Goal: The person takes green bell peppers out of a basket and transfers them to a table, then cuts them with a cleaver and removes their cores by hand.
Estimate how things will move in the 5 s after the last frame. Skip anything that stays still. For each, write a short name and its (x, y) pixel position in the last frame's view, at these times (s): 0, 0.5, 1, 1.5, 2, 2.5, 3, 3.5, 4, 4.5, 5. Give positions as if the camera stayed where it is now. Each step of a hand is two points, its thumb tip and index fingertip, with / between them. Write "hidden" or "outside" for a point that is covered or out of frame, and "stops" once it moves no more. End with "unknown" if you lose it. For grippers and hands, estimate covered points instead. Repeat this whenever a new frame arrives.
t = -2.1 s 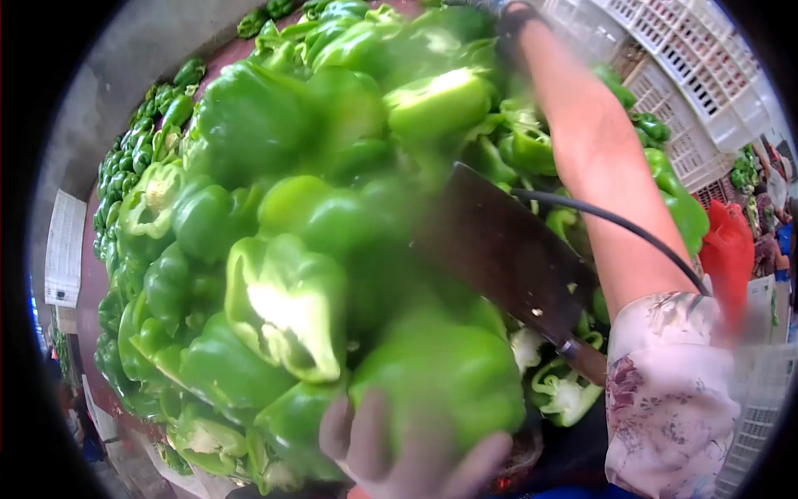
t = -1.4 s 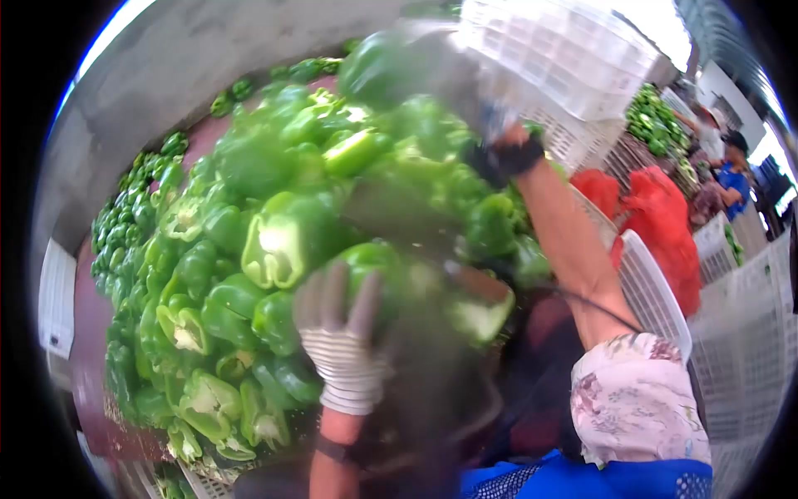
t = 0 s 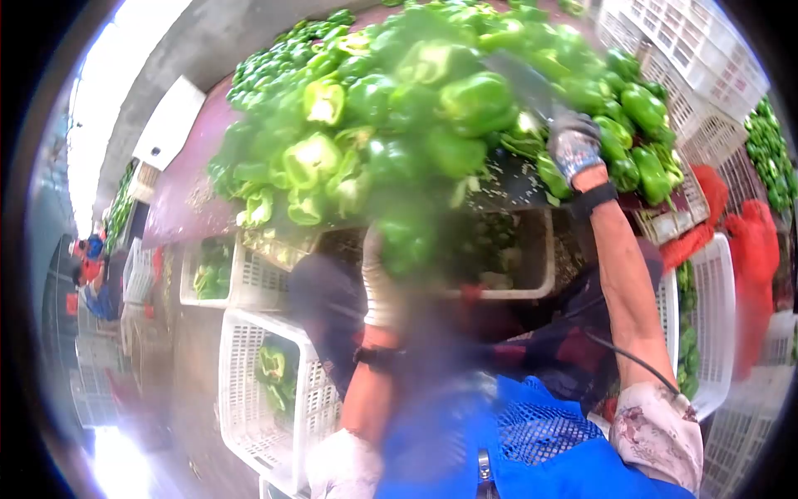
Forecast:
cleaver with dark blade and wooden handle: (521, 85) (406, 149) (387, 130) (425, 153) (411, 136) (422, 168) (345, 227) (393, 172) (421, 173) (429, 172) (437, 165)
large green bell pepper: (407, 240) (353, 193) (339, 148) (389, 177) (395, 188) (385, 196) (294, 208) hidden hidden hidden hidden
green pepper piece: hidden hidden hidden hidden hidden hidden hidden hidden hidden (213, 171) (176, 237)
left hand: (376, 230)/(403, 212) (336, 189)/(299, 190) (335, 129)/(304, 134) (363, 157)/(363, 153) (377, 188)/(363, 175) (364, 195)/(350, 187) (273, 219)/(280, 212) (251, 160)/(242, 151) (208, 192)/(207, 194) (234, 169)/(217, 163) (200, 196)/(191, 200)
right hand: (564, 121)/(560, 117) (449, 167)/(443, 149) (406, 150)/(420, 147) (440, 181)/(450, 183) (440, 200)/(452, 194) (447, 219)/(462, 217) (342, 269)/(344, 255) (408, 221)/(416, 217) (434, 215)/(441, 217) (445, 210)/(451, 215) (449, 205)/(454, 208)

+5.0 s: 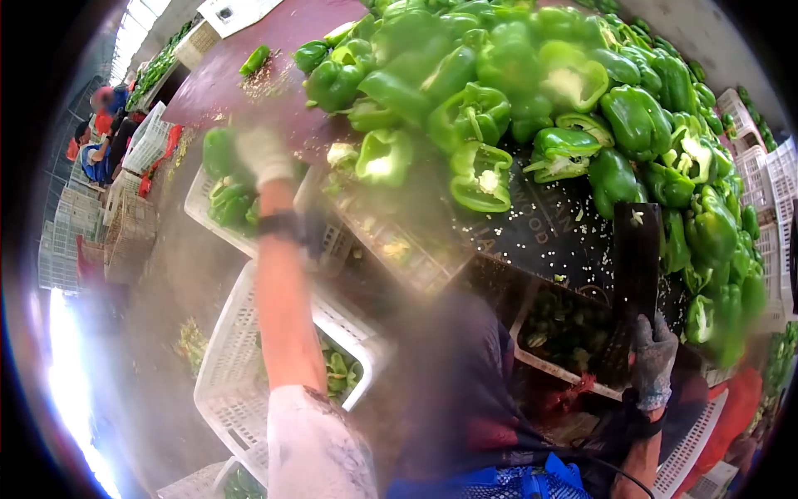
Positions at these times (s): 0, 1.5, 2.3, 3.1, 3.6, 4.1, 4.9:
green pepper piece: (222, 152) (265, 177) hidden hidden hidden hidden hidden
handful of green pepper pieces: hidden hidden hidden (445, 54) (407, 112) (237, 181) (254, 185)
left hand: (288, 91)/(266, 89) (479, 151)/(467, 88) (521, 134)/(485, 80) (476, 82)/(440, 50) (437, 169)/(394, 123) (273, 151)/(254, 151) (359, 152)/(359, 124)

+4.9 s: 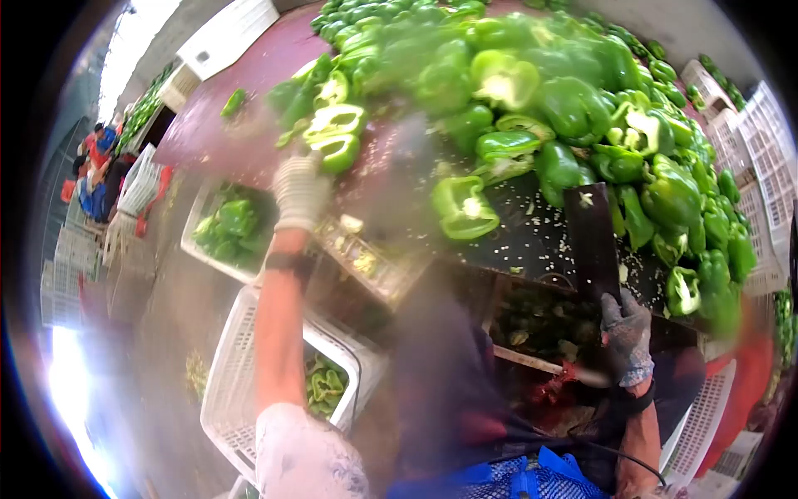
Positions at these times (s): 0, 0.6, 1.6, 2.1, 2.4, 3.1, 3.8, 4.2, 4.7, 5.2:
cleaver with dark blade and wooden handle: (592, 240) (592, 240) (593, 241) (594, 238) (600, 247) (640, 291) (627, 257) (514, 195) (568, 153) (568, 84)
left hand: (324, 180)/(321, 156) (426, 60)/(418, 60) (506, 74)/(492, 58) (281, 161)/(281, 156) (299, 157)/(306, 162) (611, 146)/(595, 85) (529, 253)/(555, 202) (486, 189)/(486, 131) (569, 278)/(575, 203) (595, 248)/(596, 233)
right hand: (605, 300)/(604, 300) (607, 300)/(606, 298) (607, 302)/(607, 297) (606, 295)/(603, 289) (606, 310)/(608, 295) (642, 352)/(642, 338) (627, 325)/(631, 307) (525, 243)/(526, 227) (572, 190)/(574, 188) (573, 127)/(573, 128)

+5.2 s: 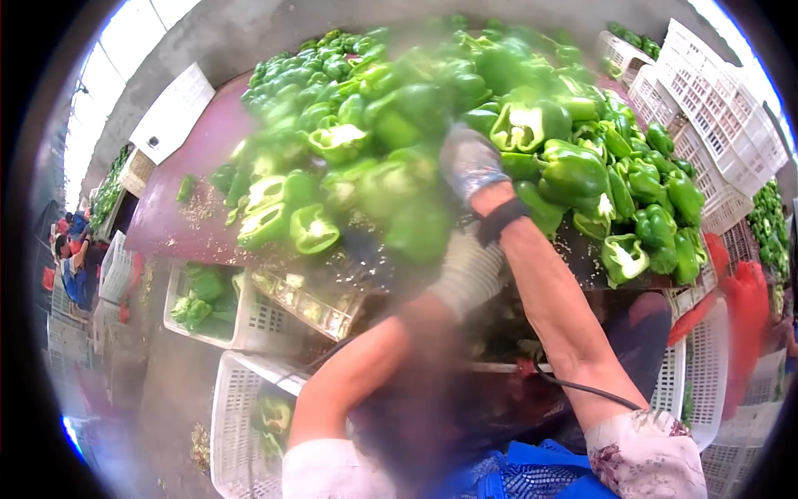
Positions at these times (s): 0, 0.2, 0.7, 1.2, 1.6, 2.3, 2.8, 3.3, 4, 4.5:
cleaver with dark blade and wooden handle: (436, 110) (379, 120) (569, 132) (682, 190) (629, 211) (531, 274) (455, 257) (479, 240) (483, 234) (512, 233)
green bell pepper: hidden hidden hidden (600, 184) (521, 206) (442, 229) (445, 231) (449, 241) (454, 256) (468, 244)
left hand: (506, 247)/(506, 233) (451, 225)/(449, 215) (419, 219)/(418, 178) (588, 211)/(615, 160) (550, 187)/(496, 163) (418, 210)/(409, 216) (414, 223)/(407, 225) (461, 228)/(439, 226) (418, 252)/(402, 243) (433, 246)/(426, 223)
right hand: (449, 147)/(452, 147) (396, 145)/(398, 145) (571, 190)/(574, 171) (672, 244)/(672, 226) (626, 279)/(621, 259) (545, 317)/(548, 303) (484, 300)/(489, 298) (508, 292)/(512, 292) (533, 280)/(539, 275) (543, 277)/(543, 273)

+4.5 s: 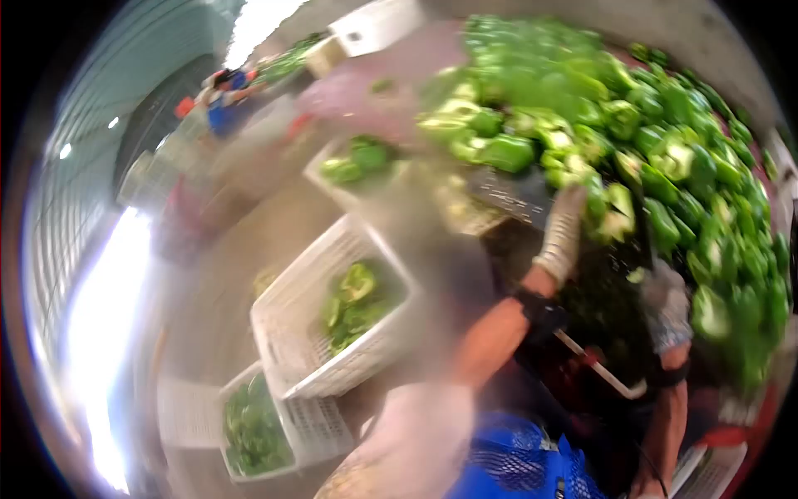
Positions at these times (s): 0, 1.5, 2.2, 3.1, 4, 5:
cleaver with dark blade and wooden handle: (640, 222) (793, 273) (790, 309) (760, 311) hidden hidden
left hand: (582, 191)/(583, 181) (636, 98)/(619, 85) (711, 131)/(701, 107) (675, 116)/(658, 90) (661, 218)/(674, 200) (769, 270)/(772, 241)
right hand: (647, 272)/(648, 271) (761, 314)/(763, 307) (763, 344)/(767, 338) (745, 352)/(753, 338) (764, 407)/(774, 375) unknown

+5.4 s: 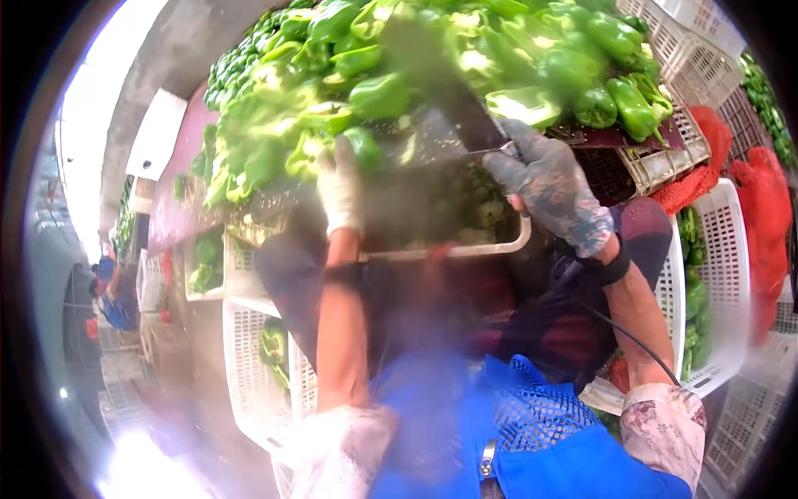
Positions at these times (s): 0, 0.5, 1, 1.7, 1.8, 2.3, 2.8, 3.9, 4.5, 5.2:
cleaver with dark blade and wooden handle: (449, 90) (363, 121) (373, 136) (368, 163) (350, 150) (451, 72) (451, 96) (720, 115) (732, 143) (470, 103)
small green bell pepper: (362, 150) (374, 134) (374, 137) (293, 161) (283, 152) hidden hidden hidden hidden hidden
blocky green bell pepper: (380, 96) (380, 96) (380, 96) (380, 96) (380, 96) (395, 83) (366, 100) hidden hidden hidden
round green bell pepper: (595, 107) (595, 107) (595, 107) (595, 107) (595, 107) (595, 107) (595, 107) (595, 107) (605, 106) (427, 121)
left hand: (336, 136)/(334, 139) (341, 129)/(351, 135) (355, 126)/(357, 132) (346, 135)/(305, 124) (333, 130)/(300, 117) (405, 94)/(370, 70) (350, 88)/(359, 83) (437, 54)/(438, 35) (627, 124)/(616, 92) (446, 150)/(426, 100)
right hand: (496, 162)/(487, 121) (399, 184)/(407, 161) (407, 174)/(419, 171) (389, 189)/(386, 182) (383, 179)/(378, 178) (472, 130)/(483, 122) (468, 154)/(473, 129) (682, 141)/(675, 143) (704, 169)/(704, 162) (491, 186)/(494, 161)

